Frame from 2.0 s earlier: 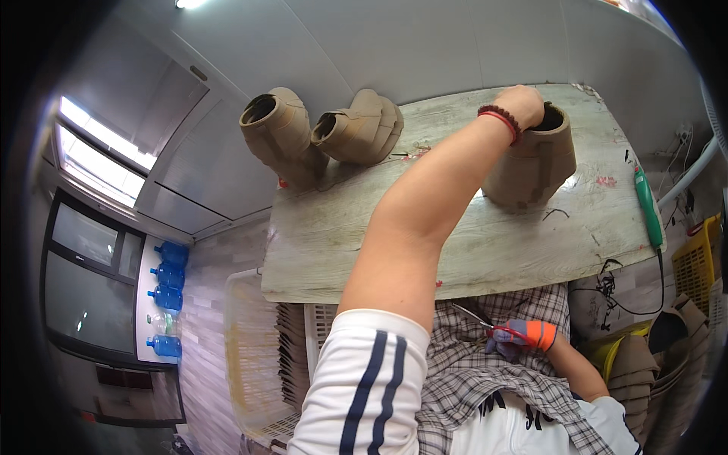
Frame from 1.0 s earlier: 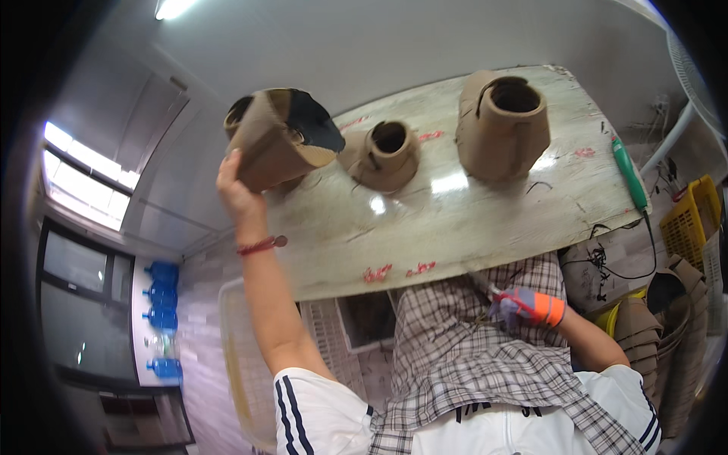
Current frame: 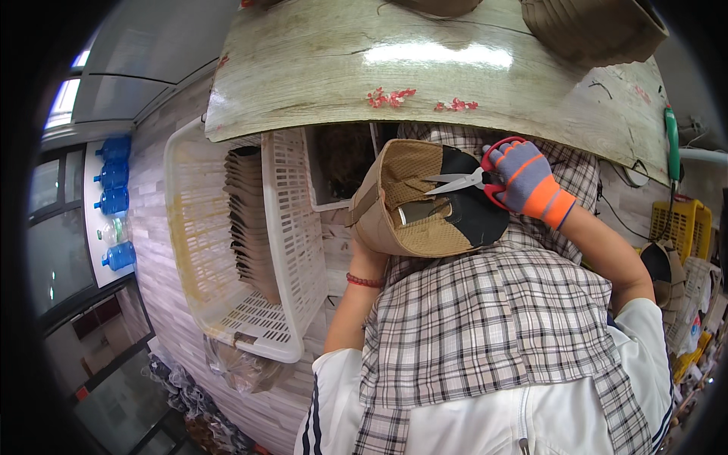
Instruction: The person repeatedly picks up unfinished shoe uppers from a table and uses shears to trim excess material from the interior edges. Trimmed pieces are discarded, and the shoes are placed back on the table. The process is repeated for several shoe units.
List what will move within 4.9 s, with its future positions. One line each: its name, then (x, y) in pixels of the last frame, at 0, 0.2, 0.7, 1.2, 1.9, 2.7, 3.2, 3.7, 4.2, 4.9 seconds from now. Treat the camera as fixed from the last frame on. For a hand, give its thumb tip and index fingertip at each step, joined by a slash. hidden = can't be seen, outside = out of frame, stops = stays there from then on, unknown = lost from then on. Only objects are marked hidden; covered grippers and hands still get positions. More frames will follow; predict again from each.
red-handled shears: (475, 179) (480, 177) (438, 169) (440, 167) (513, 211) (478, 221) (437, 217) (482, 204) (469, 216) (447, 224)
tan shoe upper: (421, 201) (420, 199) (421, 198) (424, 200) (417, 205) (415, 219) (409, 222) (418, 223) (415, 225) (409, 223)
left hand: (381, 198)/(381, 185) (390, 194)/(382, 176) (380, 186)/(381, 165) (367, 178)/(371, 161) (350, 194)/(364, 178) (386, 247)/(382, 231) stops
right hand: (493, 187)/(492, 166) (498, 189)/(498, 169) (458, 171)/(456, 152) (467, 166)/(461, 148) (503, 220)/(510, 214) (494, 228)/(495, 210) (462, 214)/(456, 203) (493, 232)/(496, 188) (479, 251)/(493, 210) (459, 245)/(480, 216)

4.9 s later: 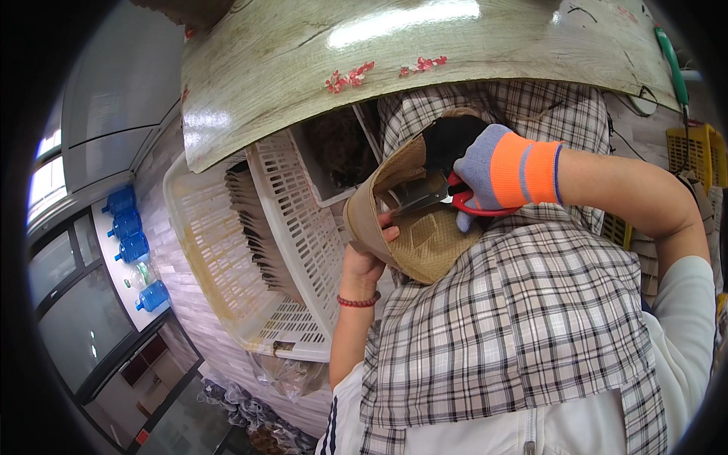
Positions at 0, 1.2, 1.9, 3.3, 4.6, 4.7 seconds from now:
red-handled shears: (448, 196) (437, 189) (441, 186) (430, 169) (522, 159) (525, 157)
tan shoe upper: (412, 201) (409, 196) (412, 195) (407, 190) (329, 237) (318, 220)
left hand: (394, 233)/(389, 214) (386, 230)/(398, 210) (387, 230)/(398, 209) (344, 180)/(353, 161) (310, 209)/(303, 187) (278, 226)/(270, 205)
right hand: (465, 217)/(483, 179) (456, 184)/(459, 166) (461, 185)/(467, 163) (434, 185)/(476, 182) (529, 181)/(529, 171) (538, 180)/(533, 170)

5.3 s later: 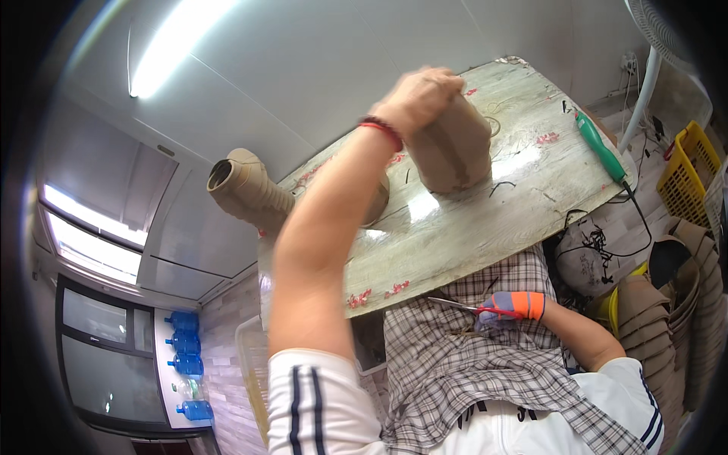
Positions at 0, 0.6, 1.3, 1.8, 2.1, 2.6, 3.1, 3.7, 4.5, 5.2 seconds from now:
red-handled shears: (475, 309) (474, 304) (445, 294) (441, 314) (422, 323) (412, 319) (441, 335) (446, 356) (419, 364) (442, 353)
tan shoe upper: (379, 196) (360, 200) (395, 337) (418, 341) (414, 341) (413, 348) (416, 354) (421, 367) stops
left hand: (442, 93)/(455, 93) (348, 178)/(349, 168) (350, 343)/(348, 327) (388, 353)/(382, 339) (390, 352)/(379, 335) (369, 350)/(378, 336) (388, 373)/(391, 367) (399, 389)/(391, 384) (396, 393)/(399, 382) (398, 393)/(397, 377)
right hand: (481, 323)/(477, 329) (479, 318)/(473, 324) (458, 298)/(451, 282) (456, 312)/(450, 300) (436, 322)/(429, 309) (425, 319)/(420, 309) (451, 338)/(449, 324) (458, 355)/(454, 344) (437, 363)/(431, 350) (454, 354)/(450, 338)

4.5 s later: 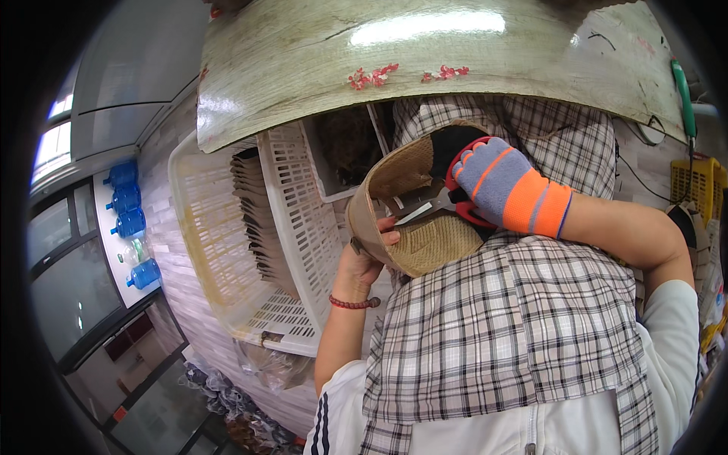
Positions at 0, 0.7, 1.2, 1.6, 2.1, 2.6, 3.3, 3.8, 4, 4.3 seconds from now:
red-handled shears: (442, 199) (479, 191) (460, 200) (451, 206) (466, 193) (438, 180) (474, 191) (480, 164) (485, 171) (482, 166)
tan shoe upper: (415, 205) (421, 204) (419, 207) (417, 206) (418, 204) (410, 199) (415, 195) (422, 185) (418, 185) (413, 178)
left hand: (391, 237)/(391, 219) (396, 238)/(392, 212) (394, 236)/(397, 215) (393, 236)/(389, 218) (376, 219)/(379, 201) (345, 183)/(352, 170) (365, 175)/(370, 158) (384, 161)/(389, 144) (382, 161)/(381, 139) (380, 156)/(385, 137)
right hand: (468, 204)/(465, 183) (497, 197)/(494, 173) (478, 242)/(491, 185) (465, 245)/(482, 198) (480, 213)/(500, 194) (434, 192)/(484, 198) (483, 205)/(511, 217) (481, 164)/(507, 196) (490, 173)/(507, 201) (486, 151)/(508, 205)

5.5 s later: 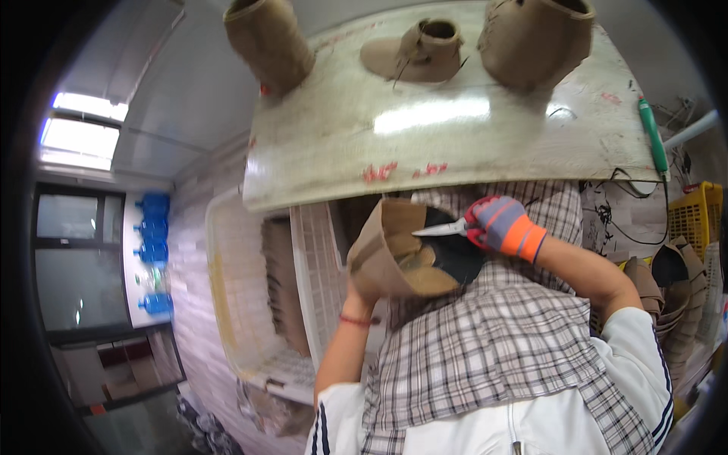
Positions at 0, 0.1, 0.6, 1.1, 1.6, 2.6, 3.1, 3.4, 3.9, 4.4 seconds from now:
red-handled shears: (461, 227) (485, 218) (489, 210) (486, 211) (484, 214) (457, 222) (436, 222) (432, 226) (463, 233) (463, 229)
tan shoe upper: (409, 250) (365, 269) outside (541, 19) (541, 35) stops
tan shoe upper: (416, 53) (416, 53) (416, 53) (416, 53) (413, 74) (423, 256) stops
left hand: (385, 247)/(381, 233) (329, 249)/(329, 229) outside outside (418, 46)/(416, 35) (394, 260)/(388, 250) (388, 252)/(385, 237) (400, 262)/(387, 239) (387, 252)/(387, 237) (371, 249)/(376, 237)
right hand: (475, 235)/(477, 221) (494, 227)/(498, 216) (495, 221)/(499, 209) (492, 221)/(497, 211) (491, 224)/(496, 214) (475, 226)/(471, 208) (451, 226)/(449, 211) (449, 226)/(444, 212) (482, 238)/(477, 221) (479, 233)/(478, 217)

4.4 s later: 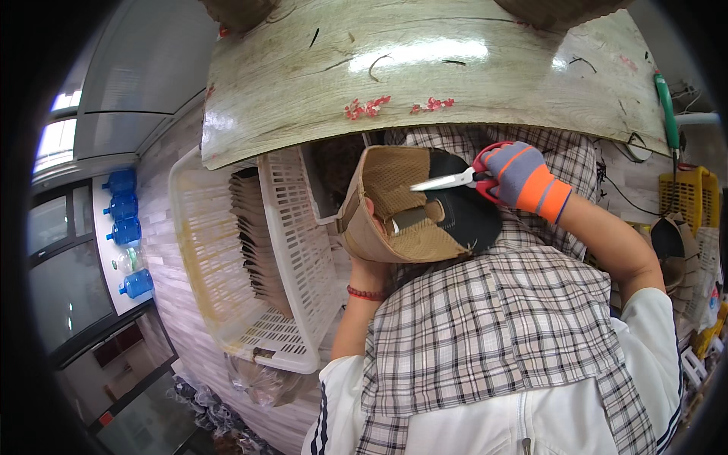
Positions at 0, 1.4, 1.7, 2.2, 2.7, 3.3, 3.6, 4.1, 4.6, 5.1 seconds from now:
red-handled shears: (469, 177) (451, 218) (430, 223) (474, 202) (452, 221) (436, 230) (432, 230) (444, 201) (426, 198) (460, 210)
tan shoe upper: (414, 206) (407, 223) (404, 224) (410, 223) (411, 229) (406, 228) (403, 228) (404, 222) stops
left hand: (359, 200)/(364, 186) (380, 255)/(383, 238) (382, 256)/(378, 242) (383, 253)/(383, 238) (386, 255)/(382, 235) (384, 255)/(383, 240) (383, 256)/(381, 241) (341, 207)/(352, 197) (345, 205)/(349, 190) (353, 201)/(363, 186)
right hand: (487, 183)/(487, 165) (471, 220)/(464, 204) (450, 224)/(449, 207) (486, 218)/(487, 187) (471, 231)/(474, 213) (445, 263)/(467, 225) (443, 256)/(467, 226) (440, 212)/(486, 227) (411, 209)/(467, 223) (465, 215)/(491, 240)

